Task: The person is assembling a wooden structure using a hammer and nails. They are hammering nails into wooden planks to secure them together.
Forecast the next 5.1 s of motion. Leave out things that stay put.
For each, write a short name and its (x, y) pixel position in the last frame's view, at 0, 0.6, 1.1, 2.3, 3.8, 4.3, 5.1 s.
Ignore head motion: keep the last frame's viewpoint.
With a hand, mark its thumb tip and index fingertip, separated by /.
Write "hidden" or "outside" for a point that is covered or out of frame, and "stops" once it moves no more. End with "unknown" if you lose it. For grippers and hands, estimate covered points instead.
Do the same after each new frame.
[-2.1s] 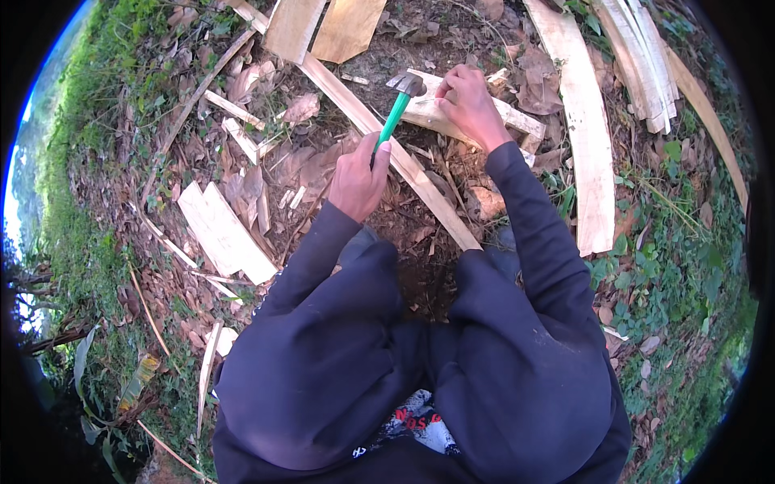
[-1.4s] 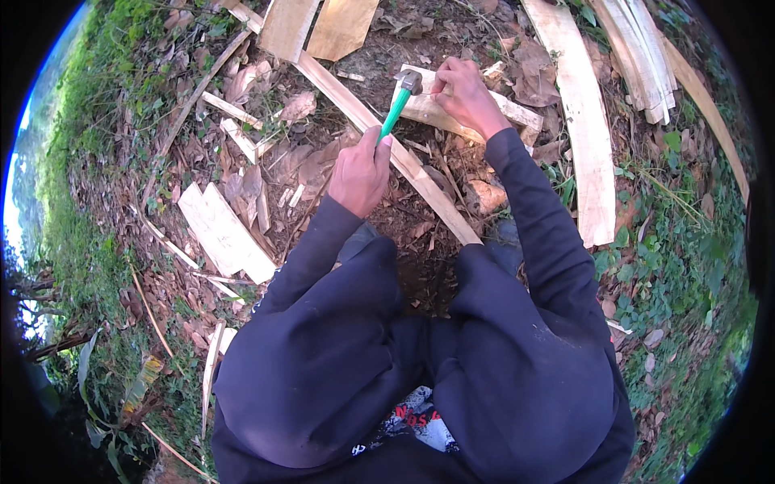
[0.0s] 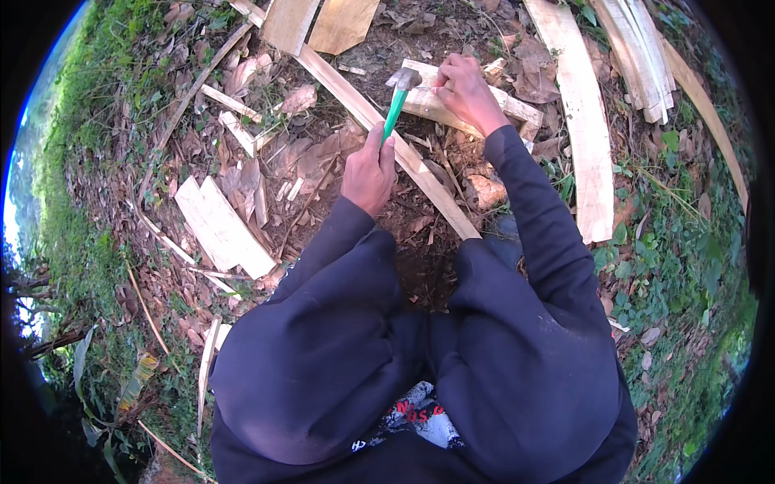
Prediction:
green-handled claw hammer: (394, 113) (393, 112) (397, 109) (397, 115) (361, 110) (381, 96) (376, 99)
left hand: (391, 140)/(385, 126) (389, 136)/(383, 119) (395, 137)/(387, 124) (392, 143)/(385, 128) (387, 137)/(368, 141) (415, 124)/(393, 111) (409, 114)/(394, 116)
right hand: (439, 90)/(444, 90) (440, 92)/(443, 92) (439, 96)/(443, 92) (434, 92)/(453, 80) (437, 92)/(435, 85) (436, 116)/(422, 108) (442, 111)/(444, 107)

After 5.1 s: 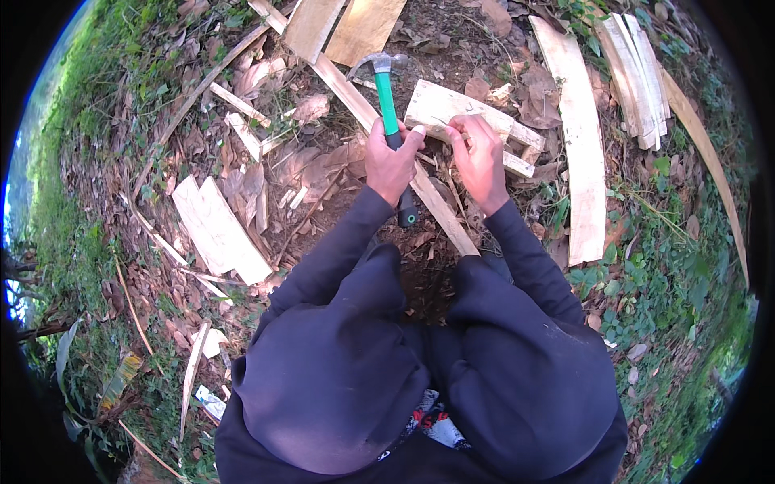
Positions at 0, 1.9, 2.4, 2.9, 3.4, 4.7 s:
green-handled claw hammer: (389, 115) (398, 129) (394, 134) (387, 136) (392, 133) (405, 79)
thin metal nail: (440, 121) (441, 97) (444, 107) (440, 97) (441, 97) (437, 103)
left hand: (420, 132)/(405, 132) (403, 157)/(394, 155) (401, 159)/(392, 159) (394, 159)/(386, 159) (400, 159)/(391, 158) (429, 107)/(412, 100)
right hand: (452, 131)/(453, 127) (450, 100)/(455, 97) (452, 113)/(453, 107) (453, 101)/(453, 95) (452, 101)/(455, 97) (447, 105)/(451, 99)

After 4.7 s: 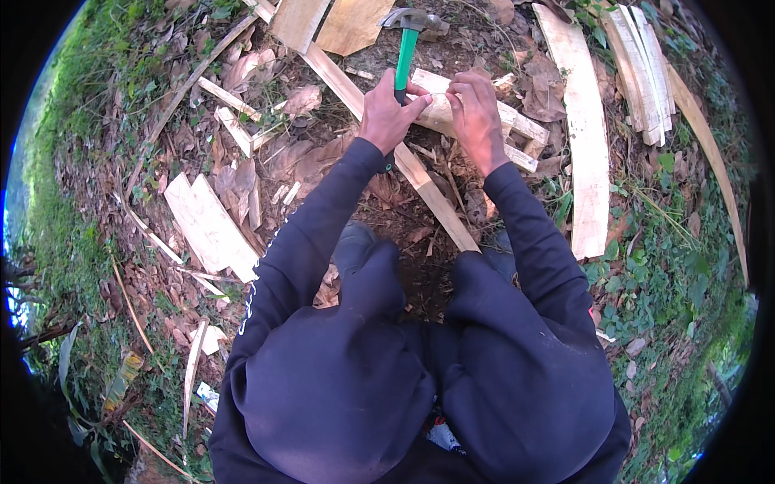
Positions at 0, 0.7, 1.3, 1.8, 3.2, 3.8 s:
green-handled claw hammer: (403, 68) (411, 64) (382, 82) (397, 105) (406, 111) (399, 108)
left hand: (429, 98)/(410, 90) (426, 89)/(409, 79) (387, 99)/(379, 104) (394, 128)/(386, 137) (400, 133)/(391, 132) (395, 132)/(388, 122)

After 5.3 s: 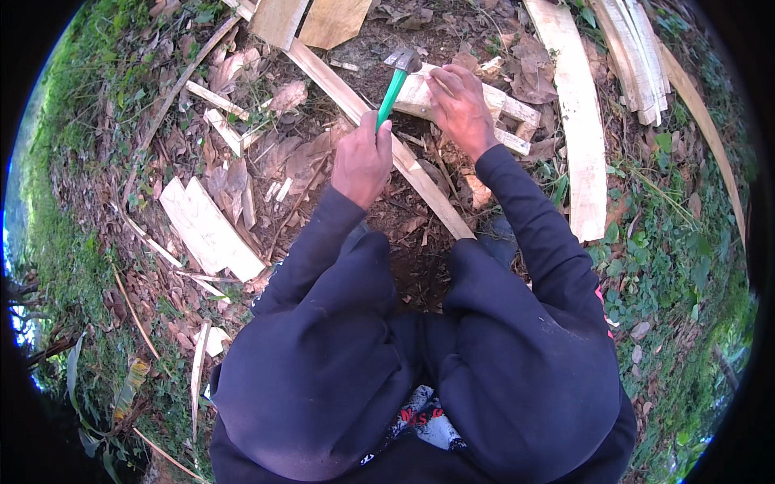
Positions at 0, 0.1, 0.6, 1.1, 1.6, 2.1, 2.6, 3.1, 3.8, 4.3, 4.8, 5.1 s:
green-handled claw hammer: (390, 98) (391, 97) (393, 93) (386, 98) (391, 96) (382, 91) (386, 55) (385, 55) (386, 53) (385, 52) (377, 54) (368, 72)
left hand: (388, 123)/(379, 124) (390, 123)/(381, 123) (392, 119)/(383, 119) (385, 122)/(376, 127) (393, 119)/(382, 122) (399, 117)/(380, 118) (413, 77)/(390, 74) (415, 77)/(389, 76) (414, 74)/(389, 72) (413, 75)/(388, 72) (402, 69)/(382, 73) (377, 86)/(367, 96)
right hand: (433, 97)/(429, 80) (434, 97)/(430, 79) (435, 98)/(430, 81) (434, 97)/(431, 79) (433, 98)/(431, 79) (435, 98)/(430, 84) (437, 96)/(432, 83) (434, 78)/(437, 65) (430, 76)/(434, 66) stops

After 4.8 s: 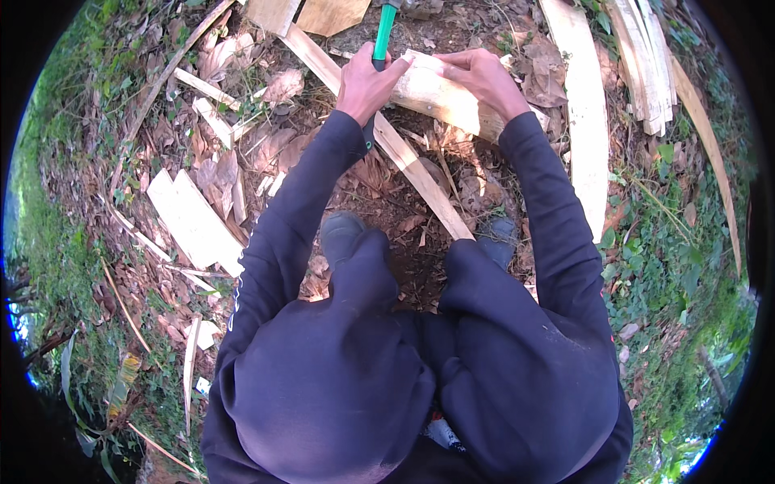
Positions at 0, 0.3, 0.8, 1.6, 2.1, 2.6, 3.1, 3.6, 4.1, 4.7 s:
green-handled claw hammer: (381, 44) (372, 63) (395, 79) (401, 77) (394, 84) (394, 73) (394, 84) (392, 86) (378, 87) (392, 88)
left hand: (407, 61)/(385, 65) (380, 79)/(369, 89) (393, 108)/(382, 113) (397, 111)/(387, 95) (383, 123)/(381, 90) (387, 112)/(379, 78) (381, 124)/(381, 87) (380, 125)/(376, 90) (373, 124)/(368, 88) (381, 130)/(376, 94)

